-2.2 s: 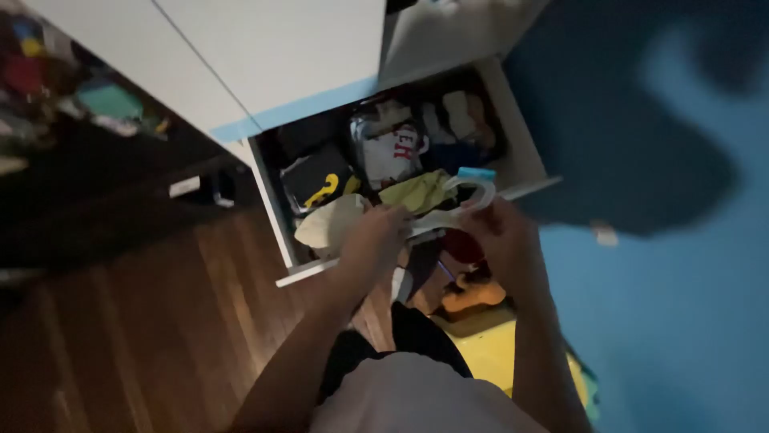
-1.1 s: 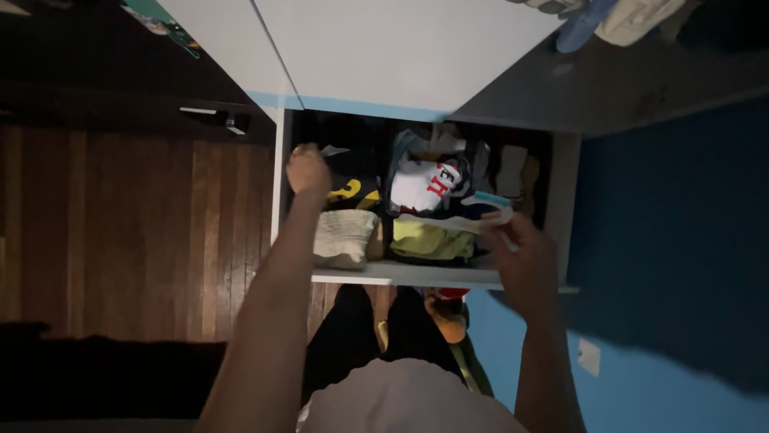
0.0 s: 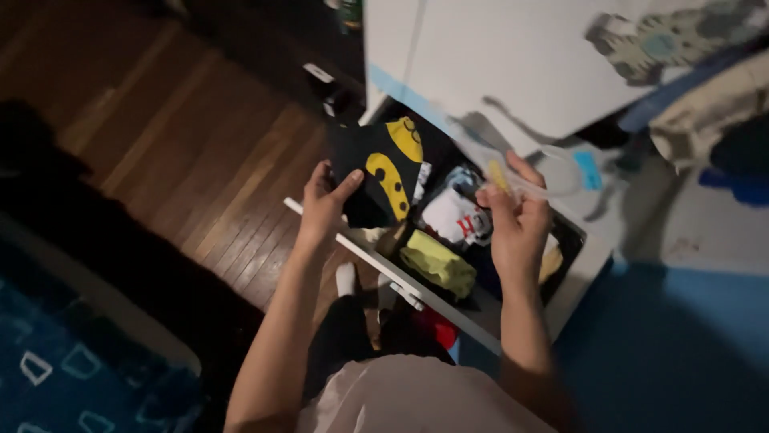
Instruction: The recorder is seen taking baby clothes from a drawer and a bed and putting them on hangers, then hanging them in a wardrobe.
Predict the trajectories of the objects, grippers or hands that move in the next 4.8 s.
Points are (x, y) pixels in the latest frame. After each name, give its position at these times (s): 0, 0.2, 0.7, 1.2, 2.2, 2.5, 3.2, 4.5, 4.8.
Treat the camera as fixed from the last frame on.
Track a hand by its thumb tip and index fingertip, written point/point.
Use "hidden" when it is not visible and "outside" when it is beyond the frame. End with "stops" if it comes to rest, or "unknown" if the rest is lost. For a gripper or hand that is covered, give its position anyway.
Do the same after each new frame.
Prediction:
clear plastic hanger with blue tag: (502, 177) (475, 174) (366, 189) (365, 189) (301, 211) (319, 224) (344, 212) (300, 227) (293, 220)
black baby shirt with yellow print: (380, 172) (343, 202) (246, 300) (157, 315) outside outside outside outside outside
left hand: (360, 173)/(353, 162) (324, 183)/(335, 176) (325, 228)/(343, 213) (245, 221)/(270, 222) (251, 266)/(184, 226) (285, 269)/(261, 235) (280, 249)/(276, 231) (234, 245)/(221, 214) (228, 249)/(198, 225)
right hand: (491, 185)/(505, 159) (447, 188)/(451, 187) (339, 209)/(348, 184) (335, 196)/(352, 186) (269, 240)/(288, 201) (287, 252)/(301, 213) (323, 224)/(331, 198) (298, 243)/(297, 234) (301, 224)/(293, 228)

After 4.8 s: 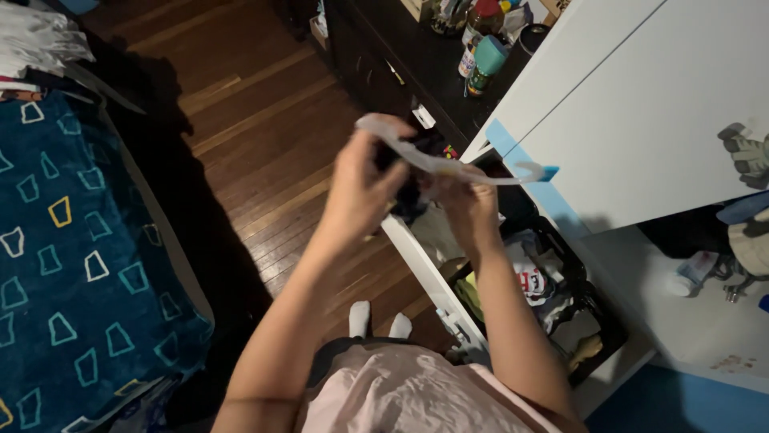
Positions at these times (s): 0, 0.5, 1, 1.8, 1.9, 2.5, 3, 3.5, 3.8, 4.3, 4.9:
clear plastic hanger with blue tag: (445, 170) (462, 168) (492, 158) (449, 170) (443, 173) (450, 169) (432, 145) (420, 139) (406, 158) (423, 157) (448, 165)
black baby shirt with yellow print: (408, 180) (411, 206) (431, 197) (427, 204) (425, 209) (429, 198) (424, 194) (420, 187) (424, 189) (419, 203) (444, 211)
left hand: (403, 165)/(403, 135) (353, 157)/(352, 138) (356, 149)/(354, 131) (402, 173)/(419, 156) (399, 172)/(419, 152) (420, 179)/(423, 160) (405, 149)/(408, 137) (394, 148)/(395, 136) (374, 157)/(382, 150) (397, 156)/(398, 146) (424, 181)/(422, 128)
right hand: (451, 174)/(439, 177) (466, 179)/(460, 173) (498, 170)/(495, 165) (443, 186)/(448, 174) (450, 194)/(440, 191) (449, 183)/(460, 175) (499, 184)/(504, 173) (498, 180)/(503, 173) (518, 179)/(533, 168) (478, 195)/(486, 179) (467, 181)/(470, 176)

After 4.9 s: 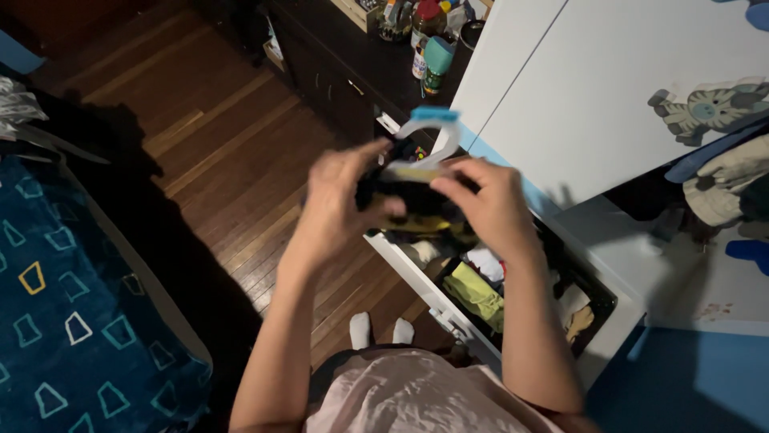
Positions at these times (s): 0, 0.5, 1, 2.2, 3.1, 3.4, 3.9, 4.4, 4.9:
clear plastic hanger with blue tag: (416, 171) (465, 169) (452, 156) (442, 171) (395, 163) (415, 170) (429, 176) (542, 155) outside
black baby shirt with yellow print: (418, 216) (408, 187) (431, 198) (429, 201) (405, 212) (412, 219) (419, 226) (492, 218) (647, 331)
left hand: (393, 192)/(382, 141) (317, 157)/(320, 146) (398, 177)/(396, 155) (412, 182)/(411, 176) (375, 179)/(380, 171) (390, 183)/(396, 170) (406, 189)/(409, 172) (401, 158)/(414, 119) (684, 221)/(717, 214)
right hand: (436, 184)/(439, 178) (471, 181)/(484, 175) (467, 167)/(477, 155) (484, 168)/(482, 162) (513, 181)/(512, 170) (479, 206)/(478, 176) (481, 206)/(482, 184) (572, 231)/(596, 202) (745, 413)/outside

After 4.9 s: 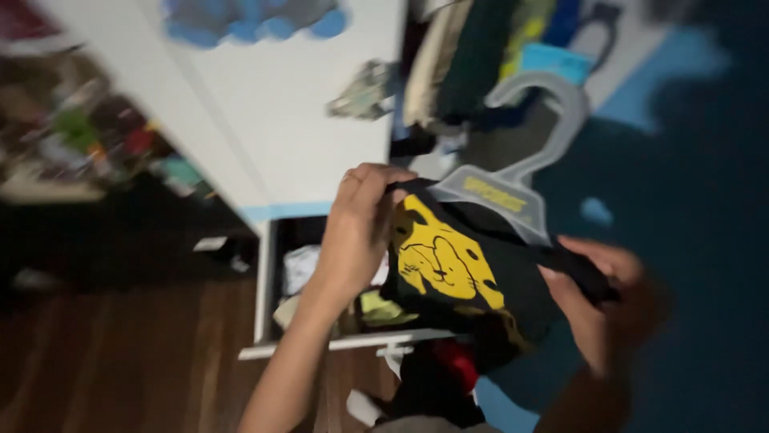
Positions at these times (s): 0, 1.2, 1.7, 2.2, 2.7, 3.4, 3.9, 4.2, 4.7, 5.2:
clear plastic hanger with blue tag: (497, 191) outside outside hidden hidden hidden hidden hidden hidden hidden
black baby shirt with yellow print: (463, 267) outside (542, 94) (575, 43) (577, 8) outside outside outside hidden hidden
left hand: (399, 193)/(406, 176) outside (548, 46)/(549, 41) (544, 59)/(549, 57) (548, 59)/(540, 46) (450, 203)/(470, 168) (391, 243)/(396, 225) (343, 289)/(348, 269) (214, 399)/(212, 380) outside
right hand: (547, 260)/(575, 243) outside outside outside (543, 86)/(548, 64) (488, 158)/(500, 127) (408, 232)/(409, 188) (356, 285)/(345, 252) (226, 385)/(190, 377) outside

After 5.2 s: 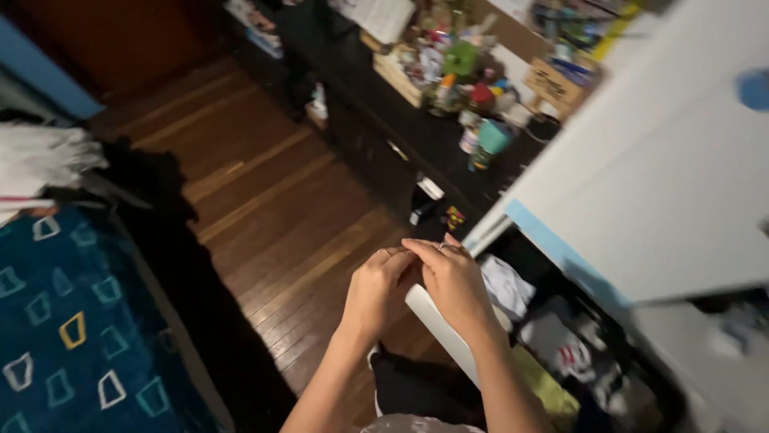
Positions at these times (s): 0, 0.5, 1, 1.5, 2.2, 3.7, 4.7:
white baby shirt on pink-tagged hanger: (42, 154) (42, 154) (42, 154) (42, 154) (42, 154) (19, 166) (35, 171)
left hand: (412, 275)/(416, 253) (285, 203)/(281, 181) (216, 190)/(211, 170) (97, 140)/(94, 114) outside outside (15, 189)/(1, 204)
right hand: (424, 261)/(407, 242) (289, 180)/(267, 171) (223, 172)/(204, 168) (98, 112)/(74, 105) (2, 109)/outside outside outside

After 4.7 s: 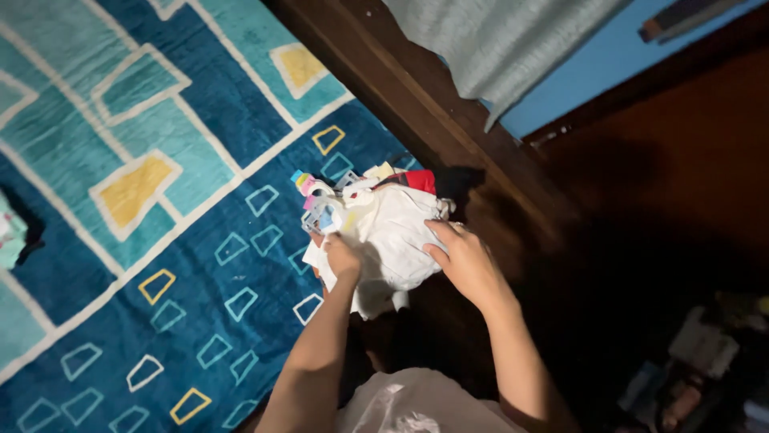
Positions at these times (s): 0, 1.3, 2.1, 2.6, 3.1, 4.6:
white baby shirt on pink-tagged hanger: (387, 238) (405, 248) (402, 255) (408, 263) (401, 239) outside
left hand: (356, 245)/(336, 235) (401, 292)/(371, 279) (399, 318)/(378, 301) (321, 316)/(311, 307) (311, 286)/(311, 271) outside
right hand: (427, 245)/(429, 222) (498, 199)/(489, 185) (484, 265)/(472, 219) (464, 247)/(453, 234) (479, 207)/(470, 193) outside

